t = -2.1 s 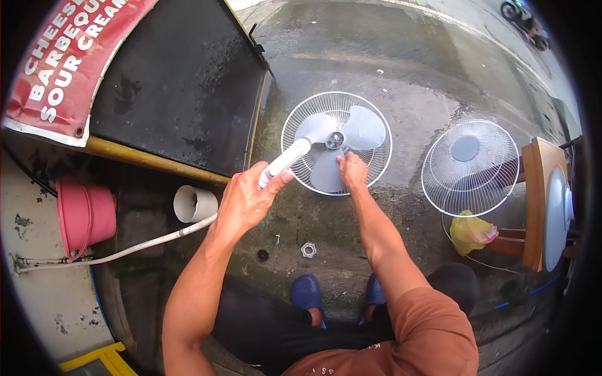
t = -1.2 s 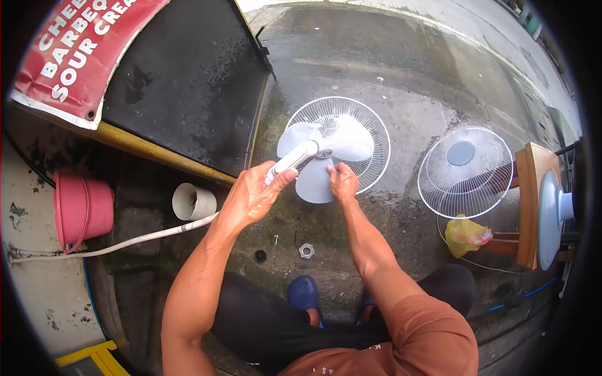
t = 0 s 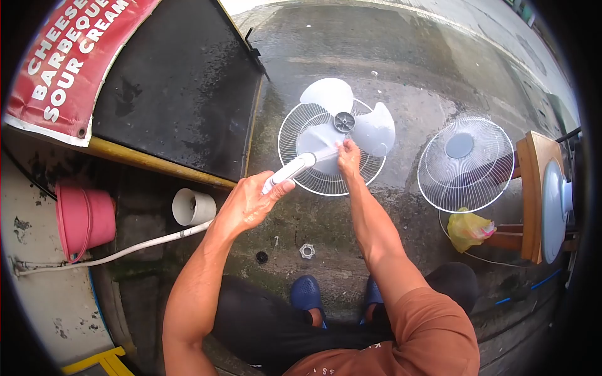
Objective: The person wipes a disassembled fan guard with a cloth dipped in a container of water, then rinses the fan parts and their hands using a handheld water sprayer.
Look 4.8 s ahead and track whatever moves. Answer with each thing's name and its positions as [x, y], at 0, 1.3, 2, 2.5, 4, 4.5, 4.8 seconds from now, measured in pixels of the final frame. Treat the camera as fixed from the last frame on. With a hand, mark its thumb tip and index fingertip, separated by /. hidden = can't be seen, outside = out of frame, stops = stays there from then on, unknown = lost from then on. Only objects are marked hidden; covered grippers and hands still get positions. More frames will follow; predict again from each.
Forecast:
white handheld water sprayer: [290, 170] [293, 165] [293, 167] [293, 166] [281, 212] [282, 223] [283, 220]
pale blue three-blade fan propeller: [344, 123] [441, 142] [428, 146] stops
left hand: [294, 182]/[273, 196] [300, 176]/[276, 190] [300, 179]/[276, 192] [300, 178]/[276, 191] [315, 158]/[313, 164] [311, 173]/[310, 175] [311, 190]/[312, 177]
right hand: [337, 143]/[339, 146] [445, 168]/[444, 160] [444, 173]/[444, 167] [450, 183]/[438, 173] [264, 216]/[268, 210] [266, 230]/[270, 222] [264, 230]/[271, 221]

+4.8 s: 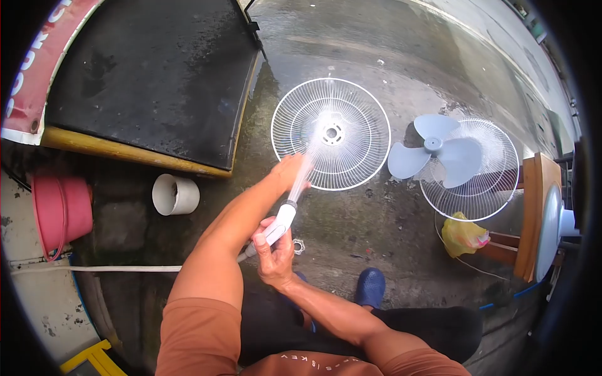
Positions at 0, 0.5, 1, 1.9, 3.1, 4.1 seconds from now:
white handheld water sprayer: [278, 225] [279, 230] [281, 187] [253, 197] [288, 198] [295, 204]
white wire fan guard with center hole: [331, 133] [336, 131] [315, 93] [275, 99] [276, 120] [334, 106]
left hand: [306, 183]/[308, 169] [308, 176]/[308, 176] [288, 67]/[284, 85] [255, 82]/[227, 88] [222, 70]/[212, 103] [326, 117]/[306, 96]
right hand: [257, 236]/[264, 224] [257, 240]/[265, 228] [260, 206]/[260, 186] [235, 213]/[240, 194] [279, 197]/[277, 188] [279, 213]/[283, 191]

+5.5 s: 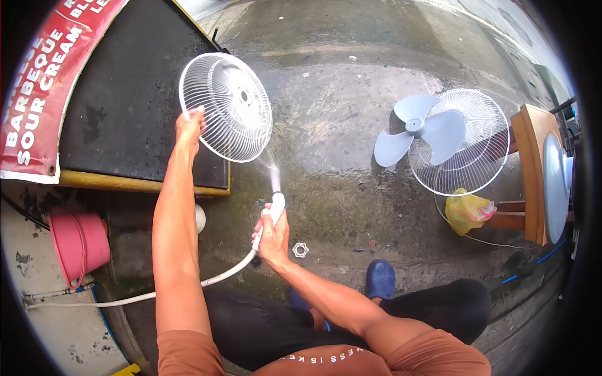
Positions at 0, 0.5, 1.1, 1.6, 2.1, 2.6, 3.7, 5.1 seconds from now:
white handheld water sprayer: [274, 212] [268, 216] [236, 235] [240, 228] [254, 191] [257, 190] [235, 231] [254, 229]
small black blade cap: [256, 261] [256, 261] [256, 261] [256, 261] [256, 261] [256, 261] [256, 261] [267, 188]
left hand: [202, 105]/[200, 111] [207, 120]/[183, 137] [245, 161]/[246, 168] [249, 170]/[252, 180] [229, 147]/[233, 126] [228, 148]/[227, 128] [228, 241]/[234, 247] [251, 236]/[250, 241]
right hand: [265, 211]/[266, 206] [258, 216]/[260, 211] [227, 244]/[233, 226] [231, 236]/[237, 220] [240, 197]/[248, 181] [244, 195]/[250, 181] [267, 191]/[257, 196] [270, 197]/[266, 184]

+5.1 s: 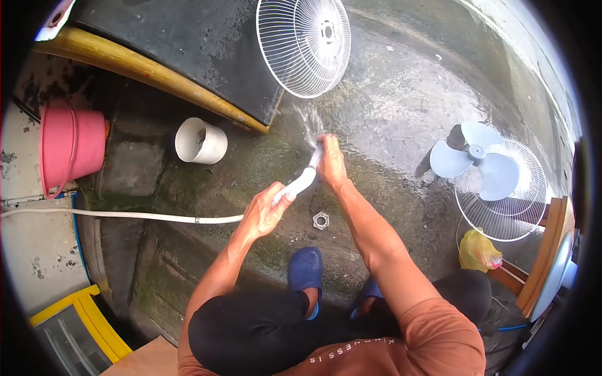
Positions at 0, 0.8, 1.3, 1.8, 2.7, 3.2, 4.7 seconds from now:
white handheld water sprayer: [297, 186] [304, 186] [308, 185] [311, 194] [308, 191] [310, 189] [312, 197]
small black blade cap: [320, 144] hidden hidden hidden hidden [445, 187] [458, 230]
white plastic lock nut: [321, 221] [321, 221] [321, 221] [321, 221] [321, 221] [321, 221] [345, 163]
left hand: [293, 194]/[284, 197] [300, 196]/[290, 197] [303, 196]/[293, 196] [309, 204]/[293, 205] [304, 200]/[290, 203] [309, 198]/[295, 200] [311, 208]/[298, 204]
right hand: [316, 155]/[318, 138] [320, 144]/[318, 149] [325, 146]/[322, 144] [317, 152]/[316, 154] [326, 153]/[319, 151] [418, 185]/[427, 183] [351, 152]/[340, 153]

